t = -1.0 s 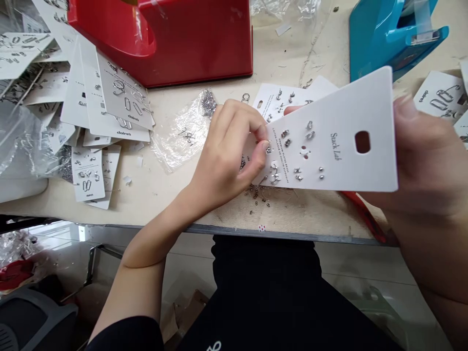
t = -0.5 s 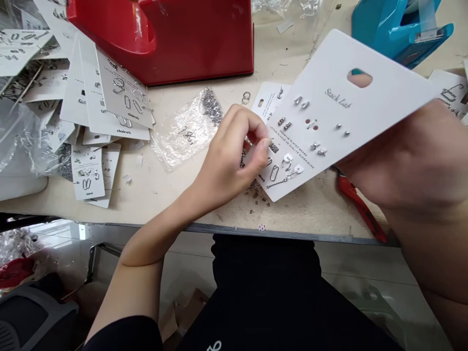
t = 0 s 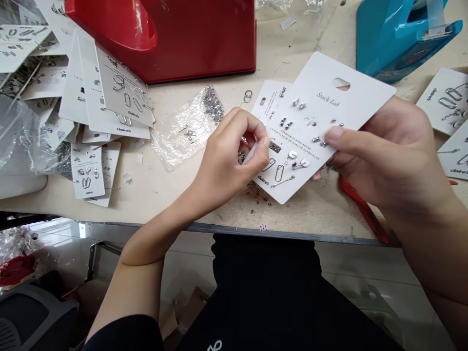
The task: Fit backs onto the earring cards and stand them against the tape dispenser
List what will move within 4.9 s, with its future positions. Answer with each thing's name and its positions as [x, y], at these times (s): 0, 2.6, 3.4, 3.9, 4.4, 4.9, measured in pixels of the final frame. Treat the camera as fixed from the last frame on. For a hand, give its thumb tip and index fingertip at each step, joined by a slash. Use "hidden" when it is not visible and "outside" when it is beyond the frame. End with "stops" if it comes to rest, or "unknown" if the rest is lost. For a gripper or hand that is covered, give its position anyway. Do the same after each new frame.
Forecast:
white earring card: hidden hidden hidden [358, 101] [336, 93] [336, 93]
left hand: [269, 137]/[261, 146] [263, 160]/[278, 142] [261, 149]/[264, 150] [258, 133]/[272, 117] [264, 144]/[284, 130] [263, 143]/[282, 127]

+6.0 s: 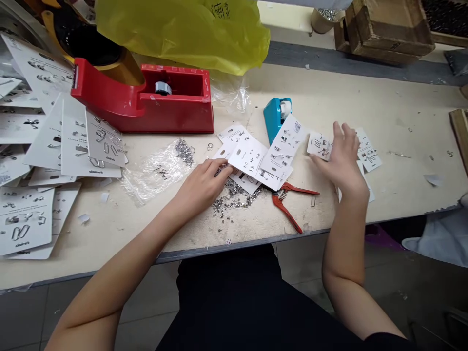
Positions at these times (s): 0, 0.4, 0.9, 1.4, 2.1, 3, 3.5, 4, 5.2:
white earring card: [284, 146] [299, 154] stops
white earring card: [322, 146] [299, 139] [265, 128] stops
white earring card: [348, 183] [348, 183] [342, 180] [331, 150] [262, 164] stops
white earring card: hidden hidden [342, 160] [346, 158] [353, 153] [287, 162] stops
white earring card: [106, 142] [106, 142] [106, 142] [106, 142] [106, 142] [106, 142] [106, 142] [80, 147] [177, 164]
left hand: [220, 178]/[230, 170] [221, 178]/[229, 170] [222, 177]/[228, 169] [221, 177]/[229, 168] [221, 175]/[228, 168] [221, 175]/[228, 170] [191, 154]/[200, 149] [33, 157]/[40, 175] [147, 196]/[142, 191]

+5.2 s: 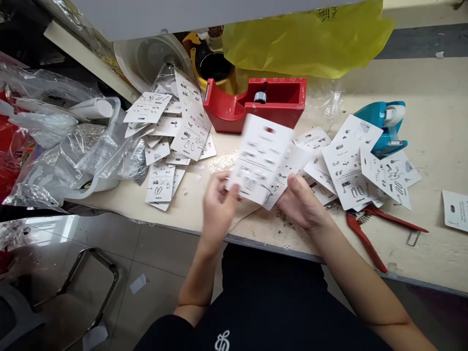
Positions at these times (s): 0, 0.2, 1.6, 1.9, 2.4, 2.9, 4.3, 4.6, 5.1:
stack of white earring cards: [291, 168] [293, 168] [284, 170] [285, 169] [284, 170] [284, 171] [281, 177] [284, 175] [282, 179]
white earring card: [260, 160] [286, 172] [279, 170] [280, 169] hidden hidden hidden hidden hidden
white earring card: [189, 98] [189, 98] [192, 99] [193, 72] [287, 169] [286, 172] hidden hidden hidden
white earring card: [192, 137] [192, 137] [192, 137] [192, 137] [192, 137] [175, 136] [281, 180] [283, 178] [282, 182]
white earring card: [207, 148] [207, 148] [207, 148] [207, 148] [207, 148] [207, 148] [207, 148] [199, 149] [243, 174]
left hand: [238, 183]/[233, 177] [263, 190]/[260, 180] [191, 111]/[185, 106] [181, 119]/[186, 119] [286, 202]/[291, 194] [170, 147]/[168, 156] [176, 128]/[185, 124] [198, 161]/[194, 149] [224, 165]/[207, 162]
right hand: [281, 172]/[265, 155] [276, 172]/[267, 154] [279, 171]/[273, 156] [279, 169]/[274, 155] [284, 171]/[272, 158] [282, 173]/[277, 153] [283, 176]/[274, 158] [284, 175]/[278, 155] [280, 178]/[277, 154]

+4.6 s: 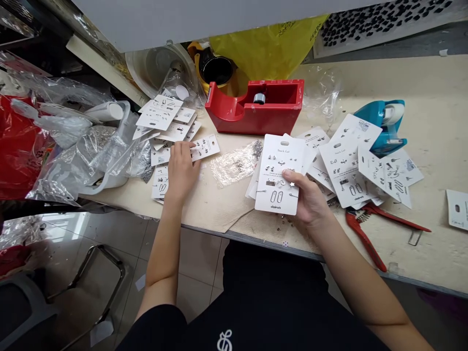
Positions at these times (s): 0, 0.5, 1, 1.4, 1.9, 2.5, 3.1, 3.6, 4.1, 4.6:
stack of white earring cards: [282, 173] [280, 177] [277, 175] [277, 178] [277, 180] [271, 180] [275, 172] stops
white earring card: [201, 148] [238, 168] [273, 179] [279, 180] [279, 183] [271, 182] hidden hidden hidden hidden
white earring card: [160, 182] [160, 182] [160, 182] [160, 182] [162, 178] hidden [267, 172] [271, 178] stops
left hand: [200, 160]/[197, 148] [222, 162]/[207, 159] [263, 181]/[267, 169] [179, 175]/[168, 163] [173, 187]/[152, 167] [211, 216]/[183, 158] [268, 191]/[243, 167] [274, 196]/[252, 170] [176, 183]/[164, 172] [173, 188]/[157, 183]
right hand: [281, 172]/[277, 154] [277, 174]/[276, 153] [282, 173]/[276, 152] [281, 179]/[276, 157] [280, 181]/[273, 162] [272, 181]/[275, 160] [282, 175]/[285, 149] [279, 179]/[275, 157] stops

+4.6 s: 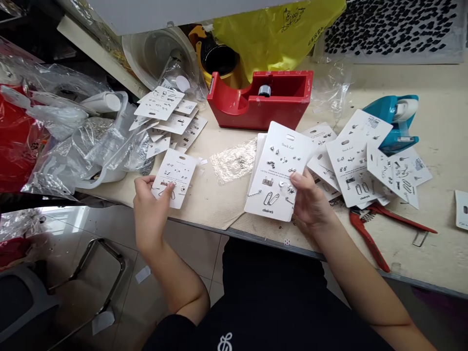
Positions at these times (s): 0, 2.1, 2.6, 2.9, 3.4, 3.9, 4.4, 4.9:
stack of white earring cards: [278, 172] [254, 133] stops
white earring card: [174, 178] [250, 159] [249, 159] [256, 153] [252, 160] stops
white earring card: [159, 102] [159, 102] [159, 102] [159, 102] [159, 102] [152, 92] [174, 111] [204, 109]
left hand: [172, 183]/[156, 178] [259, 166]/[256, 146] [259, 166]/[250, 113] [260, 168]/[227, 108] [199, 125]/[146, 84] [165, 126]/[133, 79] [161, 96]/[158, 105] [202, 119]/[208, 121]
right hand: [287, 175]/[281, 150] [234, 171]/[280, 97] [237, 161]/[280, 105] [248, 163]/[287, 107] [253, 168]/[299, 102] [271, 150]/[306, 107] [251, 164]/[275, 122] [254, 163]/[272, 126]

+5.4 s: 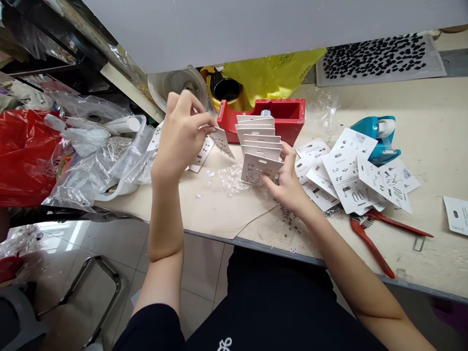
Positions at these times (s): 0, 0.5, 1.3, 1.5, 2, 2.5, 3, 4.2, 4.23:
white earring card: [173, 124] [173, 124] [181, 119] [175, 117] [207, 185] [198, 182] [197, 187] [220, 156] [221, 155]
left hand: [212, 124]/[214, 130] [221, 118]/[223, 103] [169, 115]/[155, 108] [161, 116]/[155, 118] [196, 206]/[204, 197] [208, 195]/[184, 175] [188, 196]/[171, 179] [212, 138]/[213, 134] [214, 136]/[214, 133]

